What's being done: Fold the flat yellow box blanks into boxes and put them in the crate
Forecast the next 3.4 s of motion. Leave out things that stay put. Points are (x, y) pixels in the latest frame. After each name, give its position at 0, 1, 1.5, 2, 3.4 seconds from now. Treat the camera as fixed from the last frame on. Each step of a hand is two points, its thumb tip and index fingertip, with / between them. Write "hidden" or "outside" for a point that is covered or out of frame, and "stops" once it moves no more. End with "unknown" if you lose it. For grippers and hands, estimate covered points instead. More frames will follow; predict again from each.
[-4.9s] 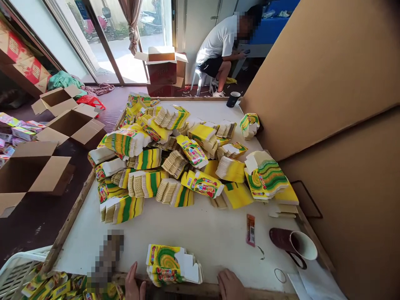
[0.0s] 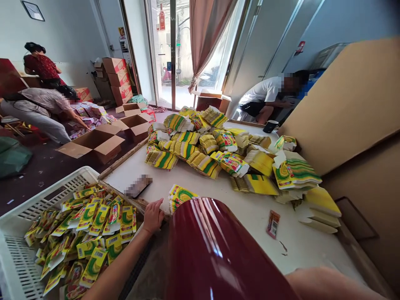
maroon mug with white inside: hidden (273, 237) (328, 239) (331, 240) hidden

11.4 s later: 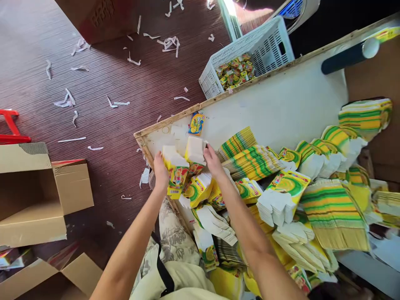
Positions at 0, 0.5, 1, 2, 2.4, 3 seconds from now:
thick bundle of yellow box blanks: (199, 189) (204, 190) (209, 196) (201, 191) stops
small white paper scrap: hidden hidden hidden hidden (185, 219) (134, 187)
right hand: (205, 150)/(203, 145) (212, 185)/(213, 178) (220, 208)/(217, 206) (203, 221)/(197, 214) (189, 227)/(184, 221) (138, 192)/(133, 187)

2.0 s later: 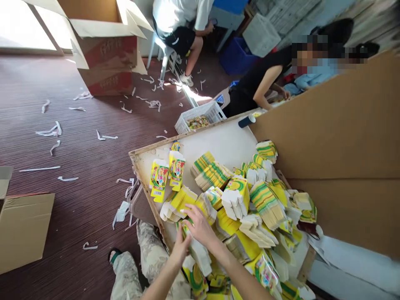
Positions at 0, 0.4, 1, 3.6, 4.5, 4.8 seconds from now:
small white paper scrap: hidden (172, 218) (130, 187) (142, 150) hidden hidden
small black remote device: hidden hidden hidden hidden (55, 193) outside
right hand: (187, 218)/(182, 211) (176, 225)/(171, 220) (133, 191)/(129, 188) (138, 151)/(142, 149) (115, 175)/(124, 166) outside/(65, 291)

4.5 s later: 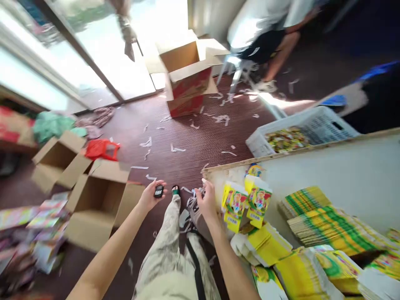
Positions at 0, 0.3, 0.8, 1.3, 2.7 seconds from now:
small black remote device: (159, 192) (140, 282) outside outside outside
left hand: (157, 183)/(162, 184) (118, 262)/(142, 253) outside outside outside
right hand: (195, 189)/(200, 182) (173, 290)/(170, 271) outside outside outside

